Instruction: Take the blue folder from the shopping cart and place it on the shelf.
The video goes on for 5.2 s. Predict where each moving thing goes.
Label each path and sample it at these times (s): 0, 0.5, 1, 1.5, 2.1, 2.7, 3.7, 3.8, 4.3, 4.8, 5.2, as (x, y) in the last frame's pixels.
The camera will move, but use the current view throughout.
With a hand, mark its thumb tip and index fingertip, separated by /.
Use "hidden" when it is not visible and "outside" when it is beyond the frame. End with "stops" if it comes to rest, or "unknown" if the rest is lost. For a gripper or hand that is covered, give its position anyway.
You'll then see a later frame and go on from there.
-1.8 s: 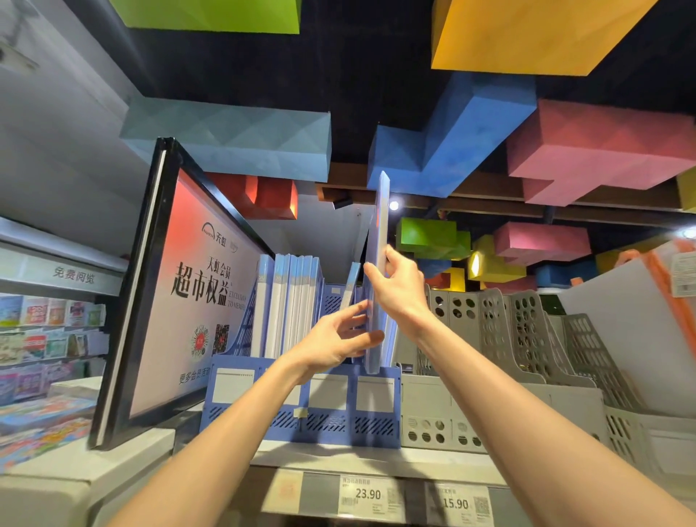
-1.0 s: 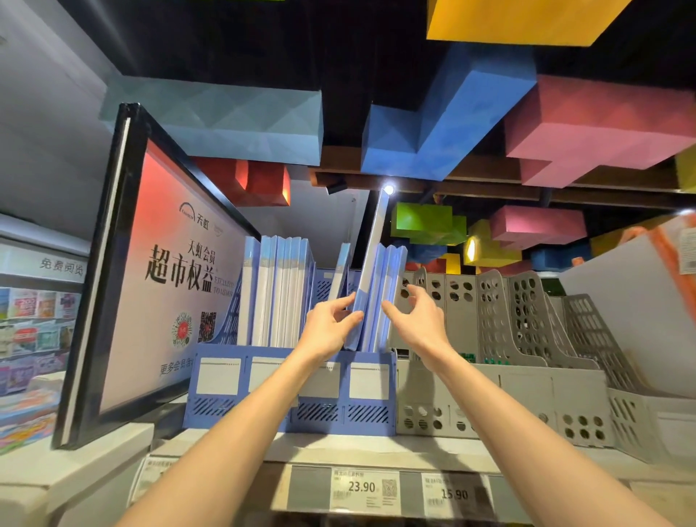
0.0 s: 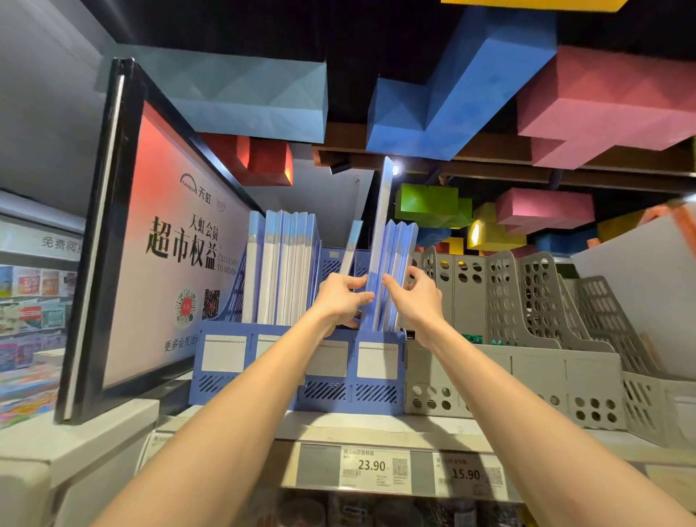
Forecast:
thin blue folder: (378, 248) (376, 261) (373, 265) (357, 265) (364, 272) (364, 272) (364, 272) (364, 272) hidden hidden hidden
blue folder with white spine label: (348, 259) (330, 261) (346, 264) (337, 268) (317, 268) (318, 266) (318, 266) (318, 266) hidden hidden hidden
left hand: (370, 295)/(360, 276) (366, 312)/(363, 317) (338, 278)/(338, 264) (340, 296)/(334, 258) (321, 295)/(318, 252) (316, 305)/(312, 268) outside unknown
right hand: (388, 271)/(409, 265) (386, 271)/(407, 263) (361, 281)/(410, 261) (348, 285)/(383, 247) (348, 311)/(404, 263) (365, 316)/(399, 285) outside outside unknown

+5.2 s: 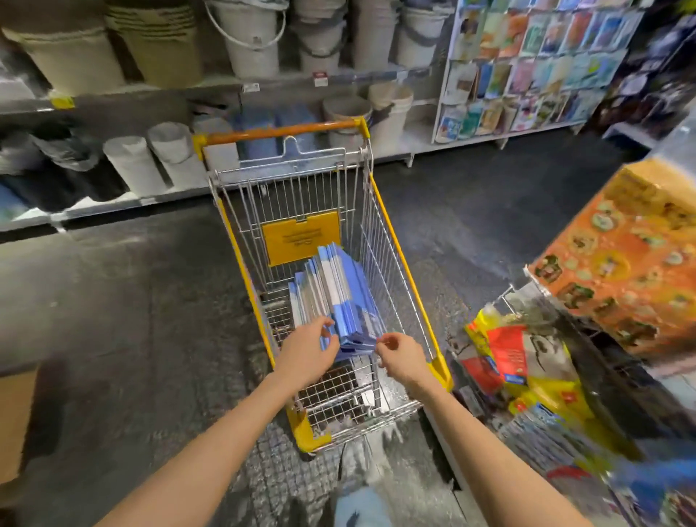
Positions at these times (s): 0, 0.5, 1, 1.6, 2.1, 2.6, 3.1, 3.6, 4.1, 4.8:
pair of blue folders: (353, 293) (353, 293) (353, 293) (359, 280) (356, 280) (354, 280) (360, 278) (369, 282) (363, 260) (377, 231)
left hand: (337, 333)/(334, 323) (335, 304)/(330, 295) (337, 285)/(333, 267) (336, 294)/(334, 270) (344, 292)/(340, 270) (351, 289)/(349, 270) (333, 286)/(334, 266) (326, 286)/(330, 266) (328, 261)/(322, 252) (322, 174)/(324, 197)
right hand: (379, 348)/(375, 348) (365, 293)/(363, 301) (348, 273)/(354, 279) (360, 272)/(358, 284) (355, 271)/(357, 279) (346, 254)/(357, 262) (354, 257)/(357, 266) (357, 279)/(369, 263) (365, 251)/(374, 245) (432, 197)/(427, 189)

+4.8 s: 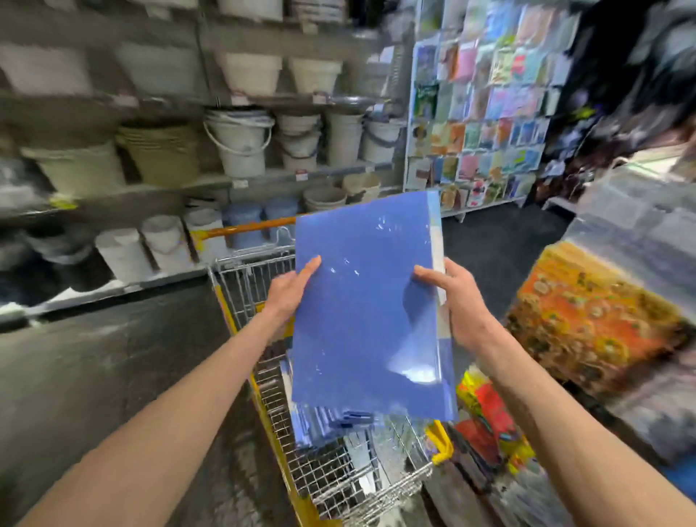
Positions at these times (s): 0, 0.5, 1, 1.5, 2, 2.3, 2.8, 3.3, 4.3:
pair of blue folders: (372, 306) (536, 233) hidden hidden hidden hidden hidden hidden hidden
left hand: (322, 262)/(323, 280) (431, 111)/(421, 143) unknown
right hand: (413, 277)/(408, 270) outside/(648, 185) unknown

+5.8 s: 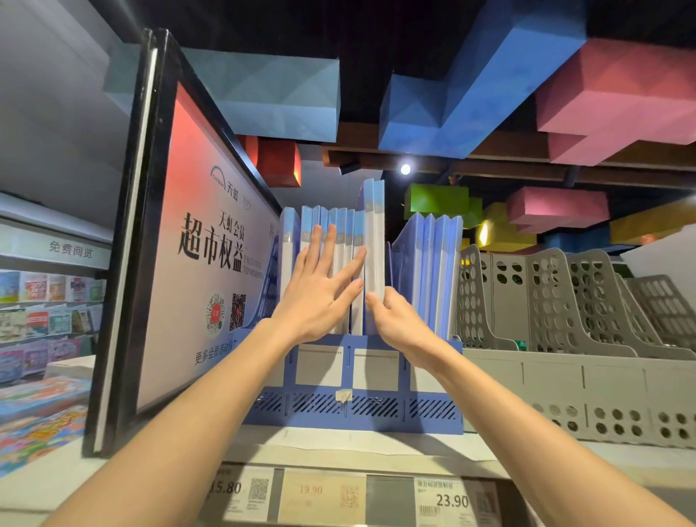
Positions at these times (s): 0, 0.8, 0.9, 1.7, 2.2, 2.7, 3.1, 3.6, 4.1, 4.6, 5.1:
pair of blue folders: (374, 258) (375, 272) (374, 273) (392, 272) stops
right hand: (369, 288)/(375, 294) (373, 294)/(376, 296) (376, 302)/(379, 307) outside unknown

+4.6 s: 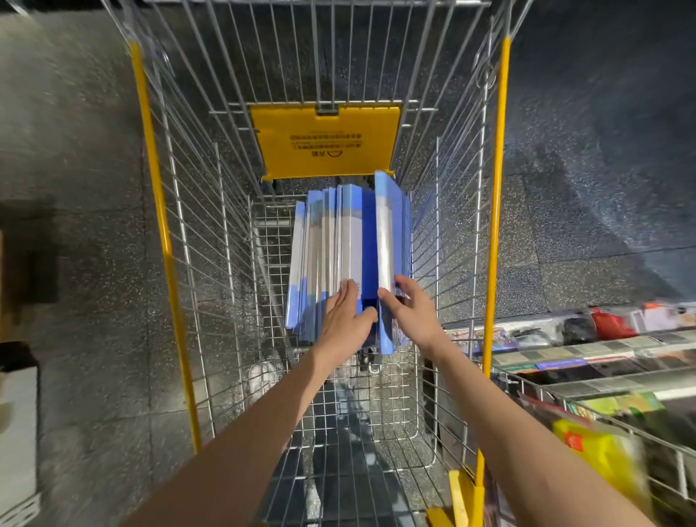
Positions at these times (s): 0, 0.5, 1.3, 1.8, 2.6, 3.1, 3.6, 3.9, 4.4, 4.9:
pair of blue folders: (383, 264) (390, 262) (411, 264) (394, 272) hidden hidden hidden hidden hidden hidden
left hand: (373, 309)/(352, 276) (386, 314)/(375, 273) (338, 291)/(333, 258) (304, 244)/(312, 230) unknown
right hand: (381, 290)/(393, 276) (384, 250)/(402, 251) (399, 254)/(419, 243) (392, 238)/(428, 234) unknown

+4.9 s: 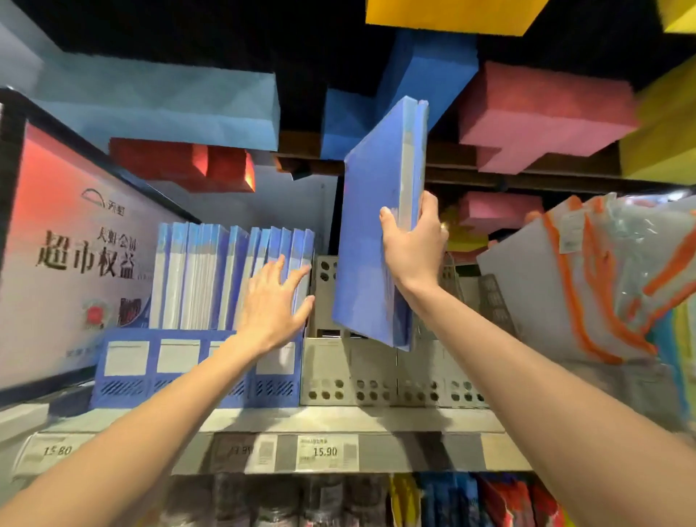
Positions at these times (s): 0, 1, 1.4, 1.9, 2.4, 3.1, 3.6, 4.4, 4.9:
pair of blue folders: (383, 226) (345, 247) (338, 247) (337, 252) (330, 267) (314, 281) (314, 280) (353, 291) hidden
left hand: (311, 295)/(305, 263) (300, 286)/(299, 253) (295, 283)/(299, 253) (297, 285)/(299, 254) (296, 283)/(296, 252) (296, 283)/(294, 250) (297, 285)/(293, 252) (224, 434)/(228, 405) unknown
right hand: (389, 208)/(407, 198) (341, 234)/(356, 230) (332, 234)/(350, 227) (329, 239)/(347, 232) (322, 270)/(343, 257) (307, 295)/(310, 277) (305, 304)/(320, 285) (277, 425)/(273, 413) unknown

